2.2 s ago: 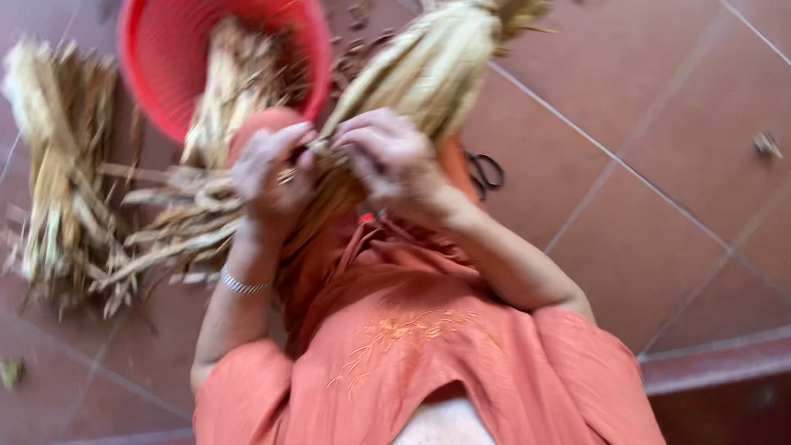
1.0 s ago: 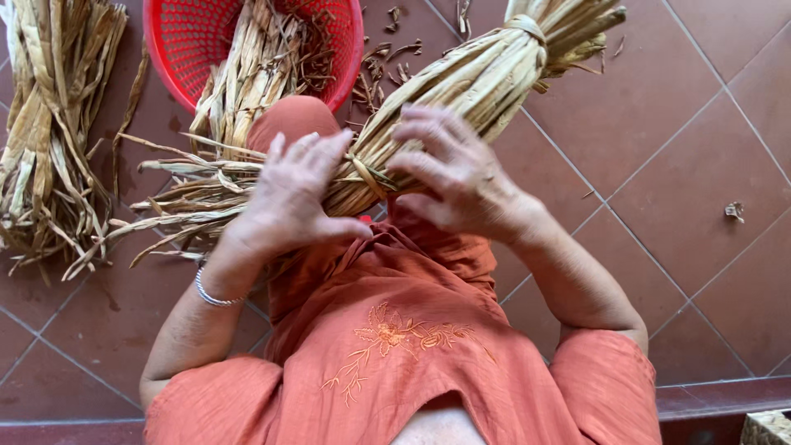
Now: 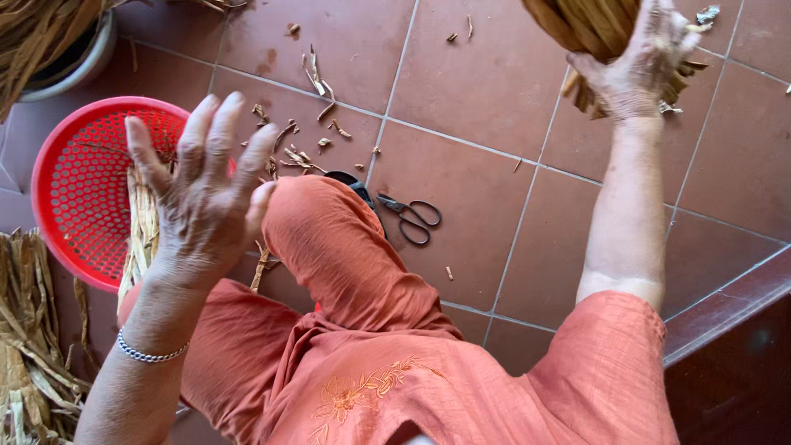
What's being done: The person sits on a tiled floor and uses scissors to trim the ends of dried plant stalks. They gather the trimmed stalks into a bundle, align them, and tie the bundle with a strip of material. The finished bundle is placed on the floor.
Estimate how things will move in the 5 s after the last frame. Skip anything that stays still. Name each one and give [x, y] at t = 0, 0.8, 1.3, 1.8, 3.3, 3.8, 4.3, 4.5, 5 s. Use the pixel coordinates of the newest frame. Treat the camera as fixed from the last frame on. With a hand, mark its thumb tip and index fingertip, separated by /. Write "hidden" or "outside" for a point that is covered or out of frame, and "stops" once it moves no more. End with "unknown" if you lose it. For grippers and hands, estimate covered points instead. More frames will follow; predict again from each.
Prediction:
tied bundle of dried stalks: [599, 31] [341, 186] stops
loose bunch of dried stalks: [27, 346] [27, 346] [27, 346] [27, 346] hidden hidden [109, 358] [77, 378] [51, 440]
single dried stalk strip: [82, 309] [82, 309] [82, 309] [117, 300] [224, 221] [223, 225] [194, 165] [150, 57] hidden
left hand: [270, 187]/[265, 141] [192, 230]/[176, 209] [142, 280]/[119, 288] [138, 271]/[111, 272] unknown
right hand: [573, 65]/outside [299, 163]/[284, 141] [334, 166]/[320, 152] [380, 138]/[374, 126] [247, 218]/[252, 228] [247, 222]/[252, 235] [221, 162]/[221, 176] [178, 59]/[165, 65] [234, 273]/[185, 254]

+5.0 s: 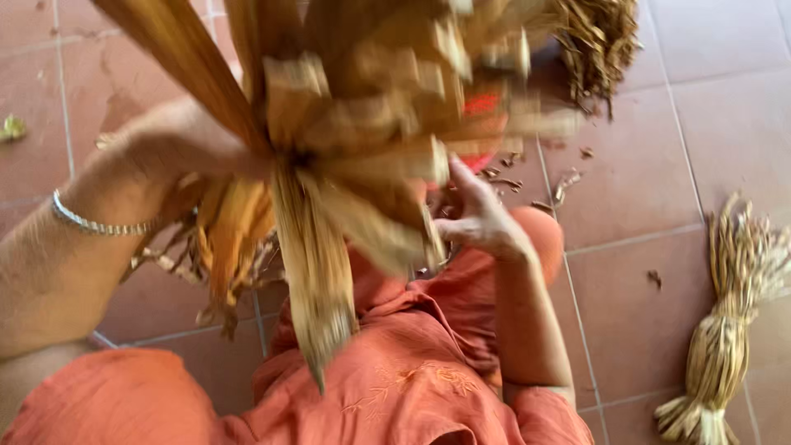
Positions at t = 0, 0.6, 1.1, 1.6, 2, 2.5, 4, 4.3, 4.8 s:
loose bunch of dried stalks: [309, 161] [354, 257] [377, 260] [386, 260] [384, 253] [381, 239] stops
single dried stalk strip: hidden hidden hidden hidden hidden [609, 332] [648, 297] [542, 261] [525, 263]
left hand: [279, 188]/[329, 131] [388, 282]/[408, 219] [384, 308]/[427, 204] [395, 335]/[469, 213] [448, 310]/[463, 211] [441, 286]/[462, 195] [429, 305]/[475, 202] [438, 310]/[486, 206] [428, 315]/[482, 212]
right hand: [432, 212]/[428, 168] [427, 304]/[426, 285] [439, 318]/[429, 304] [427, 314]/[425, 299] [421, 306]/[428, 285] [662, 357]/[661, 339] [611, 286]/[622, 285] [451, 307]/[496, 275] [470, 301]/[495, 286]

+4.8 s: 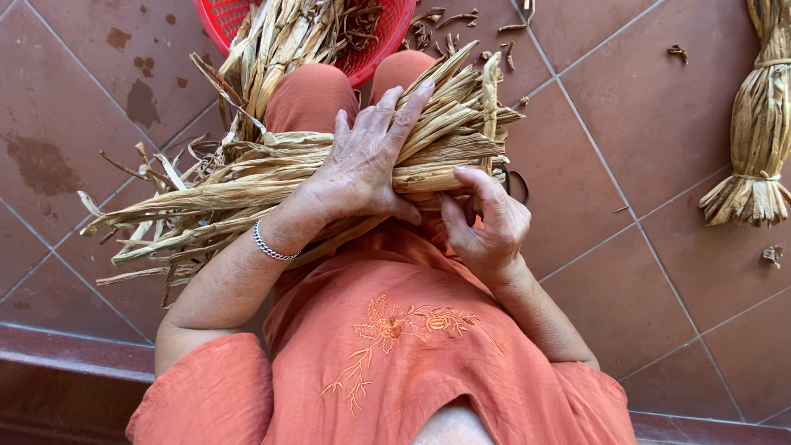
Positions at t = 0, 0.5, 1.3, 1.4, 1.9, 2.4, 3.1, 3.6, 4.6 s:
loose bunch of dried stalks: [321, 173] [320, 185] [325, 169] [327, 164] [337, 158] [337, 178] [336, 166] [341, 162] [319, 167]
single dried stalk strip: [489, 124] [504, 131] [523, 160] [505, 135] hidden hidden [531, 133] [441, 187] [414, 198]
left hand: [416, 222]/[421, 83] [412, 204]/[427, 105] [397, 167]/[380, 77] [396, 169]/[379, 91] [397, 160]/[389, 91] [406, 190]/[395, 93] [404, 156]/[403, 88] [403, 148]/[395, 77] [414, 147]/[413, 87]
right hand: [447, 192]/[463, 167] [481, 197]/[474, 190] [520, 165]/[534, 161] [499, 152]/[511, 141] [419, 101]/[417, 80] [398, 108]/[393, 90] [468, 129]/[467, 117] [450, 217]/[450, 199] [415, 184]/[404, 173]

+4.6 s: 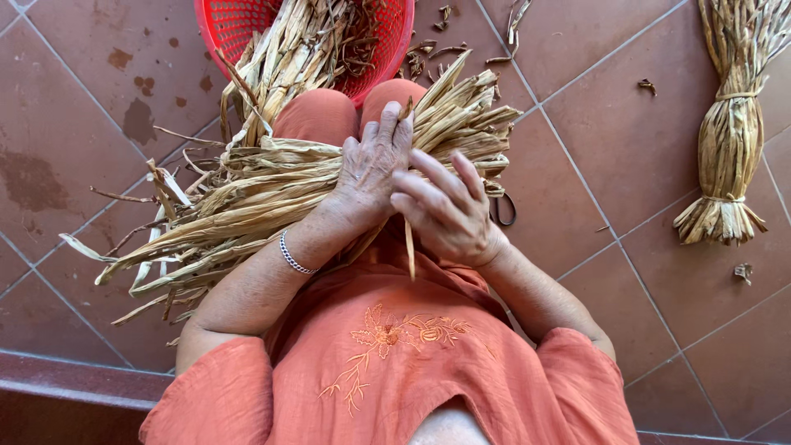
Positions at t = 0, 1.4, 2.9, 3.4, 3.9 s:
loose bunch of dried stalks: [315, 185] [357, 172] [360, 164] [351, 164] [341, 198]
single dried stalk strip: [409, 216] [377, 141] [374, 128] [369, 133] [392, 152]
left hand: [407, 168]/[407, 112] [369, 131]/[377, 114] [365, 128]/[355, 118] [340, 128]/[326, 134] [368, 147]/[354, 149]
right hand: [411, 202]/[401, 191] [390, 147]/[391, 137] [389, 141]/[385, 130] [397, 148]/[398, 155] [443, 171]/[447, 174]

